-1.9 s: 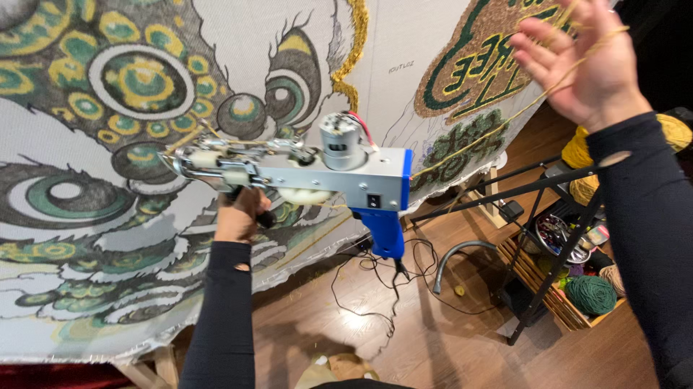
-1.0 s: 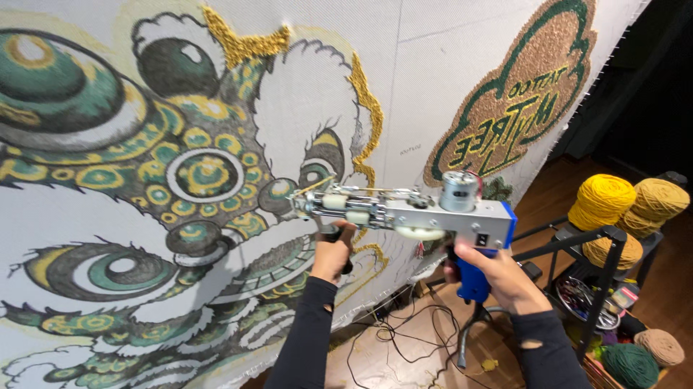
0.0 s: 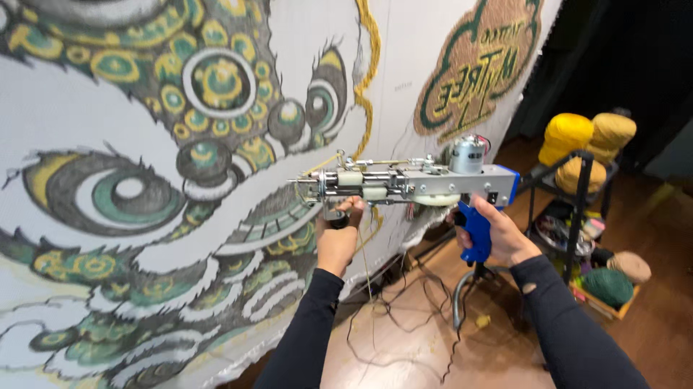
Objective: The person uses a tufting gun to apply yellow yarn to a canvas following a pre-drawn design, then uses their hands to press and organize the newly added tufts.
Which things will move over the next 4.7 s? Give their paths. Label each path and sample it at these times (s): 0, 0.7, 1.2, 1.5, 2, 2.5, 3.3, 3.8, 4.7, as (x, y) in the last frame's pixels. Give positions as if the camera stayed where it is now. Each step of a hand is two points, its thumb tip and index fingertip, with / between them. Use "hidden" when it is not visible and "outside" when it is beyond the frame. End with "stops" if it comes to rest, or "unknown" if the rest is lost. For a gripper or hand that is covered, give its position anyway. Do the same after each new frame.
silver tufting gun with blue handle: (433, 186) (435, 201) (456, 226) (468, 240) (483, 230) (505, 175) outside outside outside
yellow yarn strand: (365, 265) (351, 274) (364, 301) (365, 328) (370, 184) (385, 132) (438, 91) (432, 59) (420, 37)
left hand: (360, 209)/(357, 207) (358, 219)/(358, 218) (371, 238)/(372, 235) (386, 251)/(379, 243) (400, 246)/(384, 228) (419, 185)/(403, 182) (430, 2)/(421, 11) outside outside
right hand: (481, 202)/(456, 213) (486, 221)/(460, 223) (506, 250)/(473, 259) (518, 266)/(486, 270) (527, 253)/(497, 262) (552, 201)/(522, 214) outside/(558, 22) outside outside

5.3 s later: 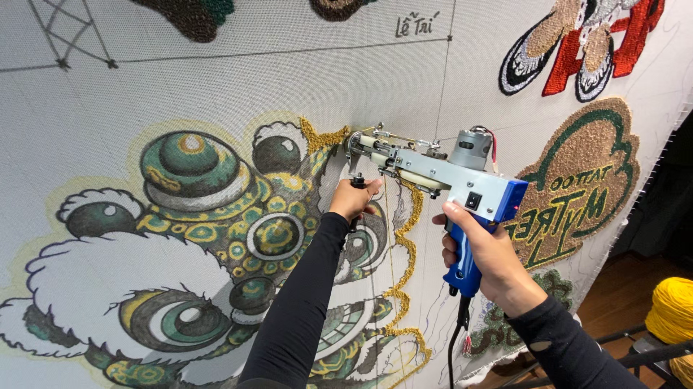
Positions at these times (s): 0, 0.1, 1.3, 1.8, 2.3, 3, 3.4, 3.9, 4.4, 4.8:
silver tufting gun with blue handle: (449, 176) (450, 174) (501, 166) (524, 171) (491, 172) (480, 169) (468, 167) (459, 168) (464, 159) (497, 175)
yellow yarn strand: (390, 259) (388, 258) (410, 265) (425, 270) (409, 269) (398, 265) (394, 260) (395, 251) (395, 244) (415, 260)
left hand: (379, 180)/(375, 186) (378, 178)/(375, 183) (410, 180)/(414, 185) (425, 185)/(422, 187) (410, 188)/(408, 191) (404, 185)/(403, 190) (393, 183)/(395, 188) (388, 177)/(385, 179) (390, 168)/(388, 169) (408, 183)/(412, 186)
right hand: (446, 207)/(437, 222) (448, 203)/(443, 222) (523, 204)/(496, 215) (550, 214)/(516, 225) (516, 213)/(492, 227) (498, 207)/(479, 223) (478, 202)/(463, 217) (461, 199)/(458, 217) (468, 193)/(459, 213) (519, 213)/(491, 223)

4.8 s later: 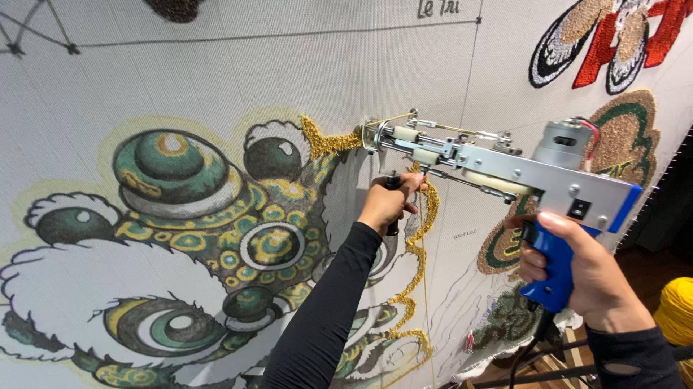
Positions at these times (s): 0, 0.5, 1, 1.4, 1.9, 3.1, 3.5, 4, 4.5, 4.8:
silver tufting gun with blue handle: (520, 174) (534, 184) (519, 179) (495, 169) (484, 170) (552, 176) (526, 174) (514, 167) (492, 164) (492, 161)
yellow yarn strand: (424, 265) (430, 279) (417, 273) (404, 264) (402, 257) (435, 271) (427, 269) (420, 265) (413, 261) (423, 250)
left hand: (418, 179)/(422, 182) (429, 192)/(431, 195) (421, 192)/(422, 194) (408, 180)/(405, 187) (400, 176)/(399, 179) (438, 186)/(438, 187) (423, 189)/(423, 192) (416, 181)/(417, 186) (409, 173)/(401, 176) (408, 168)/(404, 172)
right hand: (546, 219)/(512, 228) (563, 230)/(525, 242) (544, 224)/(511, 240) (505, 214)/(483, 228) (489, 210)/(480, 230) (584, 220)/(539, 228) (556, 216)/(519, 230) (540, 206)/(506, 222) (506, 206)/(489, 218) (507, 200)/(495, 217)

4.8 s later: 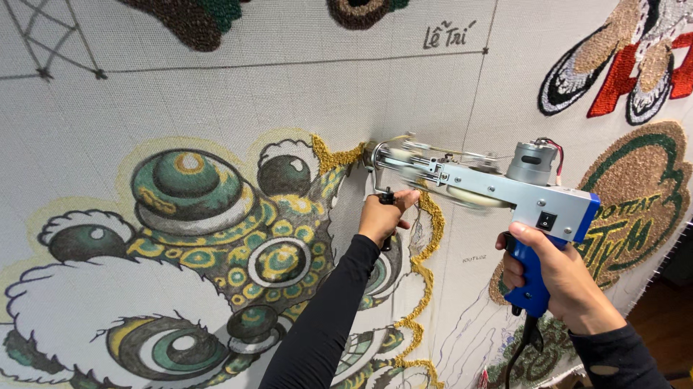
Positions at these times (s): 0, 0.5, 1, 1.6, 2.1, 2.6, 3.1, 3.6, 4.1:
silver tufting gun with blue handle: (500, 189) (509, 189) (563, 204) (540, 204) (533, 198) (492, 191) (498, 188) (534, 207) (540, 214)
yellow yarn strand: (431, 276) (449, 279) (448, 289) (437, 294) (440, 295) (423, 288) (434, 280) (433, 287) (436, 294)
left hand: (417, 193)/(413, 196) (423, 193)/(418, 192) (450, 205)/(455, 208) (438, 212)/(437, 213) (435, 210)/(435, 210) (414, 195)/(413, 200) (414, 191)/(409, 189) (433, 203)/(437, 209) (437, 219)/(438, 222)
right hand: (515, 229)/(503, 245) (528, 229)/(503, 243) (600, 254)/(558, 257) (570, 247)/(534, 257) (558, 243)/(527, 256) (500, 234)/(489, 250) (505, 230)/(494, 249) (561, 254)/(527, 262) (568, 263)/(531, 272)

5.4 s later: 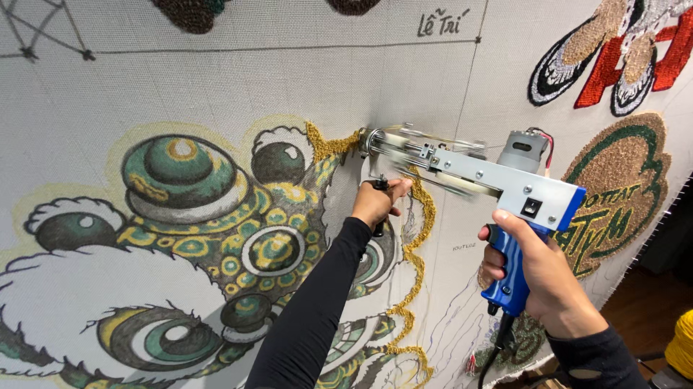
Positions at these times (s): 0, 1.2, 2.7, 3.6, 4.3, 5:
silver tufting gun with blue handle: (493, 177) (523, 184) (530, 196) (484, 180) (551, 198) (527, 197)
yellow yarn strand: (412, 270) (424, 277) (435, 284) (419, 264) (449, 286) (441, 287)
left hand: (408, 182)/(404, 185) (426, 186)/(425, 190) (431, 204)/(429, 207) (408, 179)/(407, 180) (447, 202)/(449, 206) (435, 205)/(434, 210)
right hand: (498, 215)/(486, 234) (544, 228)/(509, 243) (557, 240)/(523, 253) (491, 221)/(485, 238) (581, 246)/(542, 254) (553, 240)/(524, 253)

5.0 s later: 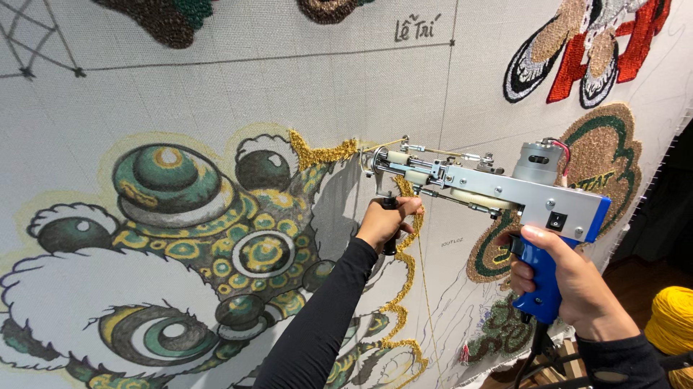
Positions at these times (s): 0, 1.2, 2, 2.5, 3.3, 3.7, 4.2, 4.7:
silver tufting gun with blue handle: (504, 190) (479, 177) (520, 194) (505, 188) (472, 177) (488, 179) (532, 193) (511, 191)
yellow yarn strand: (426, 281) (421, 265) (434, 280) (425, 278) (409, 264) (409, 268) (445, 287) (431, 287)
left hand: (418, 202)/(418, 206) (400, 180)/(396, 180) (427, 200)/(429, 200) (419, 195)/(417, 196) (399, 179)/(399, 181) (406, 183)/(401, 178) (433, 200)/(435, 200) (423, 199)/(421, 204)
right hand: (527, 230)/(502, 244) (487, 214)/(475, 232) (545, 235)/(513, 246) (525, 227)/(500, 242) (479, 213)/(471, 230) (500, 220)/(477, 229) (557, 237)/(520, 247) (535, 233)/(507, 247)

